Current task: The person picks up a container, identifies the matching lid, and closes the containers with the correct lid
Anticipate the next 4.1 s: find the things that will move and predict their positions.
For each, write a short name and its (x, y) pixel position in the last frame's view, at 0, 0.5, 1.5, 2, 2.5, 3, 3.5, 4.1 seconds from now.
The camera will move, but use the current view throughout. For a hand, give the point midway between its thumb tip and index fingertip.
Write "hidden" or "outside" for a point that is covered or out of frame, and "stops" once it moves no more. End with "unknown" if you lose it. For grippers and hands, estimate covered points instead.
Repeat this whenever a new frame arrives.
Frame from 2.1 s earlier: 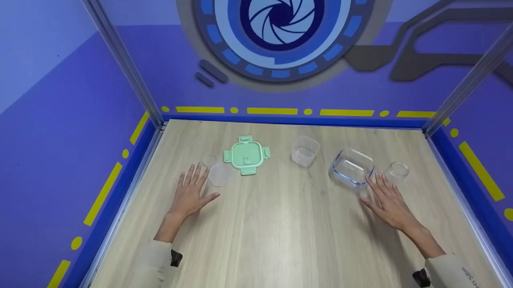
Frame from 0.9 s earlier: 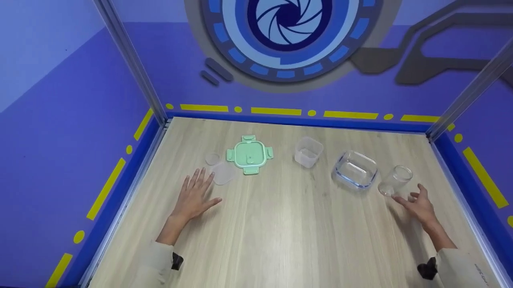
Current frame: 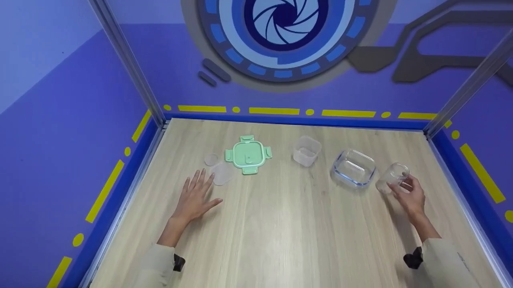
clear cylindrical jar: (393, 178) (394, 180) (350, 193) (315, 185) stops
right hand: (399, 182) (400, 181) (355, 192) (319, 186) (317, 186) stops

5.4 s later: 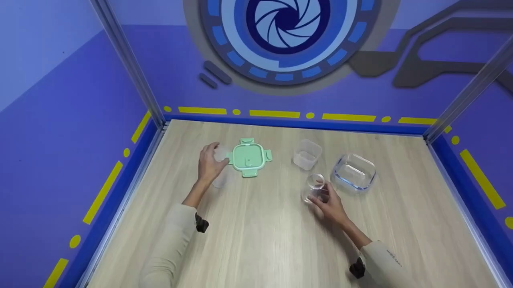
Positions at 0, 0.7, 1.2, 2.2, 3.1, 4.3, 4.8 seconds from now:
clear cylindrical jar: (313, 189) (306, 191) (301, 191) (302, 191) (302, 191) (298, 192) (297, 192)
small round translucent lid: (220, 153) (265, 180) (279, 184) (300, 182) stops
left hand: (228, 154) (270, 180) (285, 184) (305, 182) stops
right hand: (315, 192) (309, 194) (305, 194) (304, 194) (304, 195) (299, 195) (299, 194)

